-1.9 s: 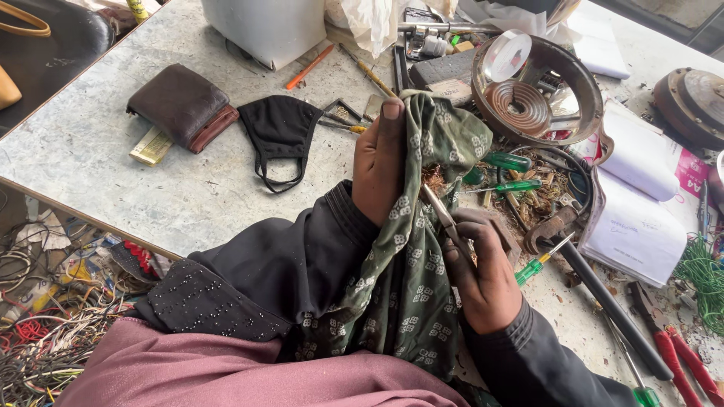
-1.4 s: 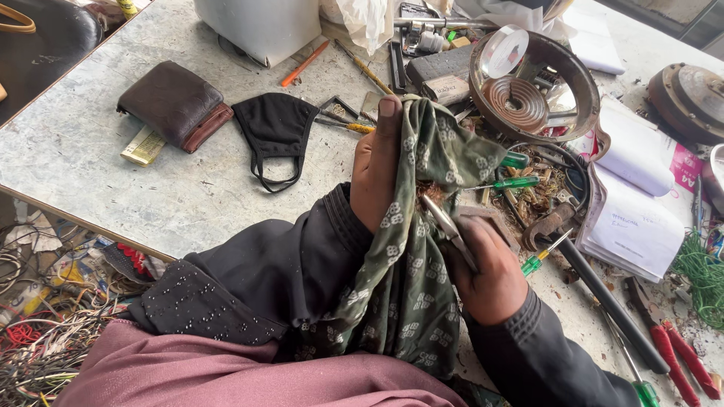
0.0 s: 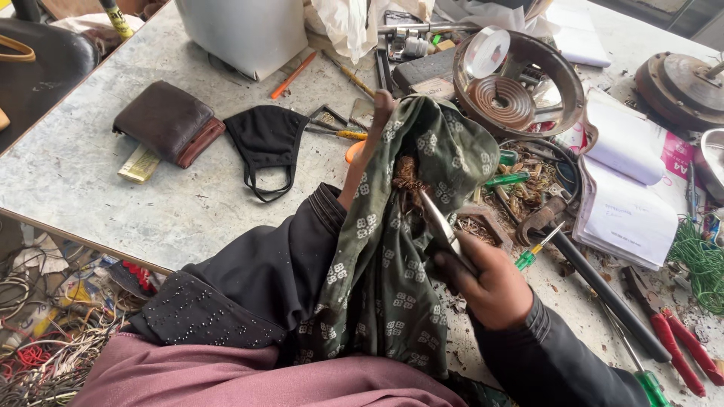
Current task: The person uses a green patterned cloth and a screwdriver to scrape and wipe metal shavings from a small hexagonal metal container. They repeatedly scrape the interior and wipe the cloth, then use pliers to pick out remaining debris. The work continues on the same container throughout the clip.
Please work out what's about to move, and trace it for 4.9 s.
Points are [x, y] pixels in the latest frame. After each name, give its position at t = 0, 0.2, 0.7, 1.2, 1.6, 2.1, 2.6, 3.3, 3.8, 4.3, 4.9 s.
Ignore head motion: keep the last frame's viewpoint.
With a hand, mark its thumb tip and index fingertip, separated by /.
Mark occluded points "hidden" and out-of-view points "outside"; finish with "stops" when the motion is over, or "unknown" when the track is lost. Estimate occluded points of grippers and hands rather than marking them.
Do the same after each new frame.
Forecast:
green patterned cloth: [394, 243] [405, 244] [404, 248] [397, 253] [396, 250] [390, 256] [399, 251] [406, 271] [398, 270] [402, 269] [397, 264]
metal long-nose pliers: [442, 228] [465, 218] [460, 225] [457, 234] [453, 225] [479, 227] [487, 210] [495, 220] [506, 216] [482, 211] [485, 199]
small part with copper wire windings: [407, 177] [436, 176] [433, 184] [427, 178] [424, 169] [434, 172] [458, 155] [467, 157] [477, 155] [474, 163] [454, 154]
left hand: [384, 114]/[420, 104] [419, 128]/[438, 114] [448, 135]/[441, 161] [422, 132]/[446, 125] [420, 132]/[442, 112] [400, 115]/[409, 108] [401, 122]/[427, 104] [462, 194]/[458, 147] [439, 195]/[459, 159] [449, 180]/[453, 161] [446, 184]/[450, 171]
right hand: [444, 260]/[441, 246] [463, 240]/[471, 217] [459, 257]/[456, 239] [453, 262]/[446, 269] [449, 255]/[438, 265] [484, 255]/[466, 261] [492, 238]/[469, 234] [497, 241]/[478, 252] [514, 236]/[492, 247] [470, 233]/[461, 219] [471, 223]/[497, 196]

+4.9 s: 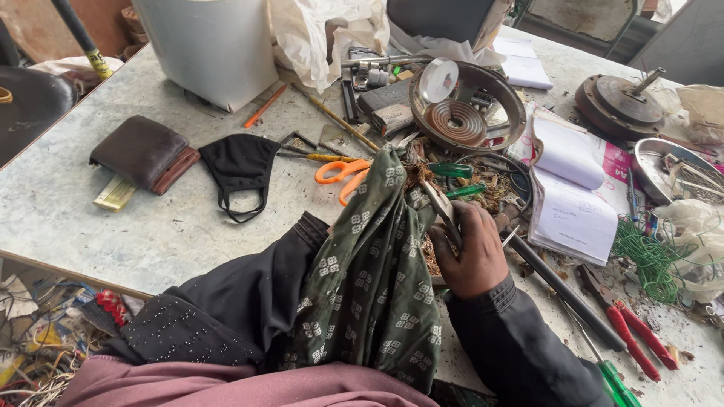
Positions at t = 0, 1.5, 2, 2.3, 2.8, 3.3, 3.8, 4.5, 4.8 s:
green patterned cloth: [373, 277] [372, 284] [368, 283] [365, 292] [368, 284] [376, 285] stops
metal long-nose pliers: [443, 208] [479, 213] [470, 223] [477, 229] [468, 219] [490, 209] [453, 232] [461, 228] [452, 220]
small part with copper wire windings: [415, 172] [426, 189] [417, 208] [421, 224] [424, 209] [436, 175] [437, 165] stops
left hand: [411, 199]/[414, 187] [406, 194]/[407, 180] [404, 196]/[405, 183] [396, 200]/[397, 186] [392, 188]/[404, 180] [404, 192]/[402, 172] [398, 176]/[406, 174] [404, 185]/[408, 167] [407, 188]/[408, 183]
right hand: [433, 231]/[453, 205] [479, 230]/[486, 204] [480, 232]/[474, 201] [495, 241]/[478, 211] [485, 229]/[471, 204] [497, 224]/[499, 200] [456, 243]/[438, 225] [461, 241]/[441, 226] [459, 240]/[453, 218]

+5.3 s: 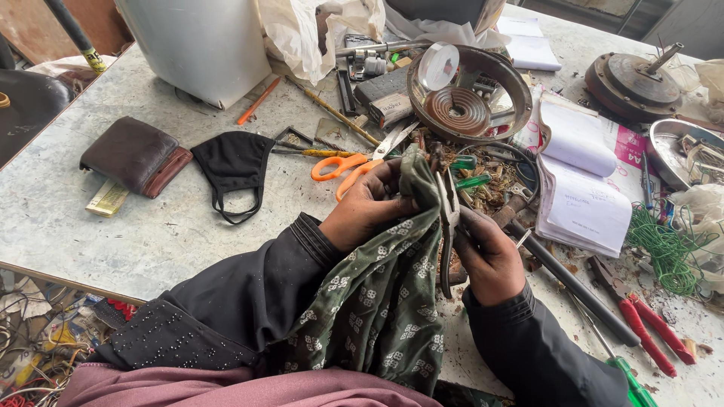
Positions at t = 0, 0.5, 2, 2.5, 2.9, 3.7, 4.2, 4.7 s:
metal long-nose pliers: [450, 215] [461, 224] [460, 221] [477, 220] [462, 211] [450, 206] [454, 219] [461, 227]
small part with copper wire windings: [436, 162] [438, 177] [412, 187] [411, 171] [413, 163] [415, 164] [413, 177] [426, 182]
left hand: [413, 202]/[420, 163] [410, 215]/[425, 177] [404, 211]/[414, 186] [395, 200]/[423, 208] [397, 188]/[409, 172] [407, 190]/[413, 167] [404, 209]/[410, 158] [421, 227]/[430, 172]
right hand: [455, 237]/[455, 209] [429, 262]/[460, 203] [449, 248]/[445, 222] [448, 266]/[454, 211] [465, 236]/[458, 209] [430, 250]/[464, 176] [437, 262]/[462, 183] [447, 253]/[457, 220]

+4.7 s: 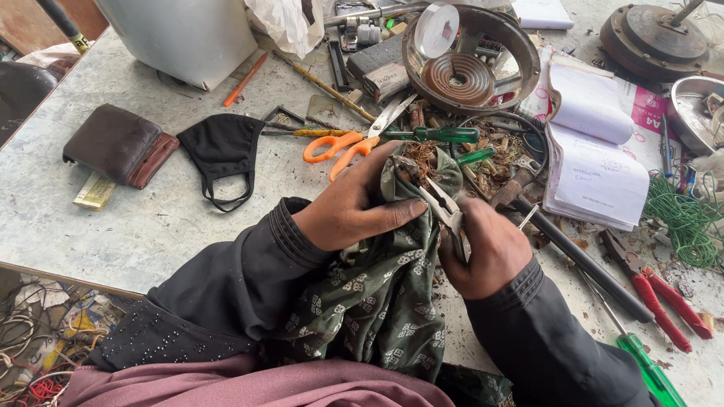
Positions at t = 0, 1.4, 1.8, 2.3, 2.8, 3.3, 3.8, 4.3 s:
green patterned cloth: [379, 280] [371, 279] [373, 277] [376, 286] [379, 297] [378, 299] [375, 295] [380, 279]
metal long-nose pliers: [449, 215] [455, 184] [428, 212] [453, 241] [453, 241] [453, 241] [453, 241] [479, 205]
small part with copper wire windings: [417, 161] [409, 140] [422, 151] [447, 177] [456, 205] [455, 203] [451, 200] hidden
left hand: [413, 211]/[422, 149] [400, 170]/[400, 137] [402, 166]/[413, 152] [425, 205]/[432, 160] [436, 243]/[450, 185] [433, 229]/[444, 196] [426, 215]/[434, 182] [422, 196]/[414, 152]
right hand: [446, 235]/[455, 200] [463, 221]/[478, 179] [456, 226]/[450, 194] [455, 224]/[459, 200] [458, 222]/[463, 200] [460, 221]/[459, 207] [455, 216]/[453, 204] [447, 215]/[455, 173]

